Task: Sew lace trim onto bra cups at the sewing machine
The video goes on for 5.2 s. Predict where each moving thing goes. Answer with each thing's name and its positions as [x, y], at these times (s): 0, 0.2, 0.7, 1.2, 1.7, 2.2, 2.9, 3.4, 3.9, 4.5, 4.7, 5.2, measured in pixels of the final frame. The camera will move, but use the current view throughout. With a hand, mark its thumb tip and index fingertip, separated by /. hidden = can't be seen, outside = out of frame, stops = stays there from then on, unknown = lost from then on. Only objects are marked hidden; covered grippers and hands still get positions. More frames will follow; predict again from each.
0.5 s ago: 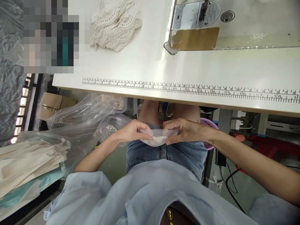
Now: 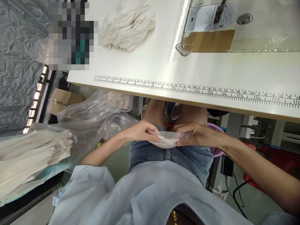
cream lace bra cup piece: [166, 139] [168, 141] [166, 141] [166, 137] [155, 138] [161, 132] [266, 43] [215, 67] [208, 67] [220, 67] [217, 69] [220, 71]
left hand: [161, 142]/[161, 140] [165, 144]/[165, 141] [164, 147]/[164, 142] [160, 143]/[158, 140] [155, 142]/[148, 137] [175, 116]/[154, 119] unknown
right hand: [177, 145]/[178, 145] [178, 148]/[174, 144] [170, 147]/[169, 148] [178, 145]/[173, 127] [169, 135]/[168, 134] [189, 126]/[177, 125] [290, 69]/[241, 44] [235, 82]/[224, 87] [216, 74]/[211, 83] outside [272, 129]/[249, 131] [217, 112]/[203, 110]

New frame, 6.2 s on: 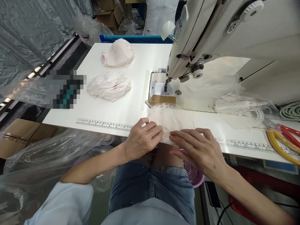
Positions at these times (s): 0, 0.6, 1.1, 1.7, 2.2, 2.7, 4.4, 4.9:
cream lace bra cup piece: [170, 122] [171, 122] [173, 123] [166, 123] [177, 122] [175, 121] [164, 83] [165, 85]
left hand: [160, 133]/[161, 133] [161, 134]/[163, 135] [161, 134]/[164, 134] [166, 143]/[166, 135] [166, 153]/[168, 131] [167, 152]/[168, 132] [165, 98]/[167, 91] [159, 91]/[158, 97]

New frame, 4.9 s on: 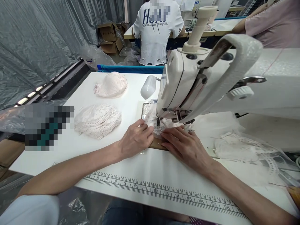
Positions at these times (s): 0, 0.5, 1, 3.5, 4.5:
cream lace bra cup piece: [156, 122] [156, 120] [154, 113] outside outside
sheer mesh and lace cup piece: [241, 150] [241, 150] [241, 150] hidden outside
left hand: [149, 130]/[149, 136] [147, 129]/[148, 134] [146, 112]/[146, 117] outside outside
right hand: [165, 140]/[163, 135] [167, 138]/[164, 135] [168, 133]/[165, 128] unknown

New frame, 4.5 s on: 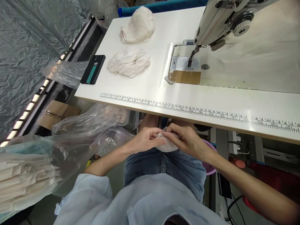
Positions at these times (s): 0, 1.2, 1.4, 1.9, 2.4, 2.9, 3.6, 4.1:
sheer mesh and lace cup piece: [169, 144] [167, 143] [167, 144] [163, 146] [164, 146] [163, 147] [164, 147] [166, 148]
left hand: [170, 141]/[169, 139] [164, 145]/[161, 143] [163, 144]/[161, 144] [155, 147]/[154, 146] [154, 146]/[154, 145] [154, 146]/[153, 145] [156, 147]/[155, 145] [162, 148]/[160, 146]
right hand: [165, 134]/[167, 138] [165, 144]/[171, 145] [171, 148]/[172, 149] [170, 152]/[169, 153] [175, 149]/[172, 152] [172, 149]/[172, 151] [172, 151]/[171, 151] [175, 152]/[173, 154]

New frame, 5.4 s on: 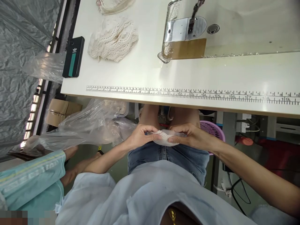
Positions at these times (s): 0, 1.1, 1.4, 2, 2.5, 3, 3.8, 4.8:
cream lace bra cup piece: [165, 138] [164, 137] [165, 135] [165, 135] [167, 137] [169, 137] [168, 139] [119, 91]
sheer mesh and lace cup piece: [167, 139] [164, 136] [165, 134] [163, 133] [164, 136] [168, 136] [169, 141] [163, 130]
left hand: [163, 137]/[161, 137] [161, 134]/[162, 134] [161, 132]/[163, 132] [161, 130]/[162, 131] [164, 134]/[162, 134] [164, 137]/[165, 132] [166, 140]/[167, 132] [99, 41]/[92, 37]
right hand: [168, 141]/[169, 144] [164, 136]/[167, 139] [166, 135]/[169, 138] [165, 134]/[168, 137] [165, 136]/[168, 139] [170, 137]/[172, 140] [171, 139]/[170, 134] [177, 130]/[181, 128]

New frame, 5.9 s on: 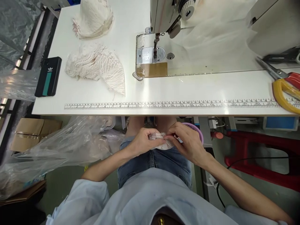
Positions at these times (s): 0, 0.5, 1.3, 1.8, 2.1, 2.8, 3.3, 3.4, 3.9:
sheer mesh and lace cup piece: [162, 141] [166, 142] [166, 146] [167, 147] [166, 148] [169, 150] stops
left hand: [168, 141]/[162, 142] [173, 142]/[165, 143] [173, 146]/[164, 148] [173, 148]/[165, 150] [172, 148]/[164, 150] [175, 152]/[167, 152] stops
right hand: [168, 136]/[168, 137] [172, 138]/[175, 138] [172, 139]/[175, 144] [176, 142]/[178, 143] [173, 142]/[177, 147] [193, 142]/[191, 144] [176, 145]/[176, 149] [180, 143]/[181, 148] [176, 146]/[174, 149]

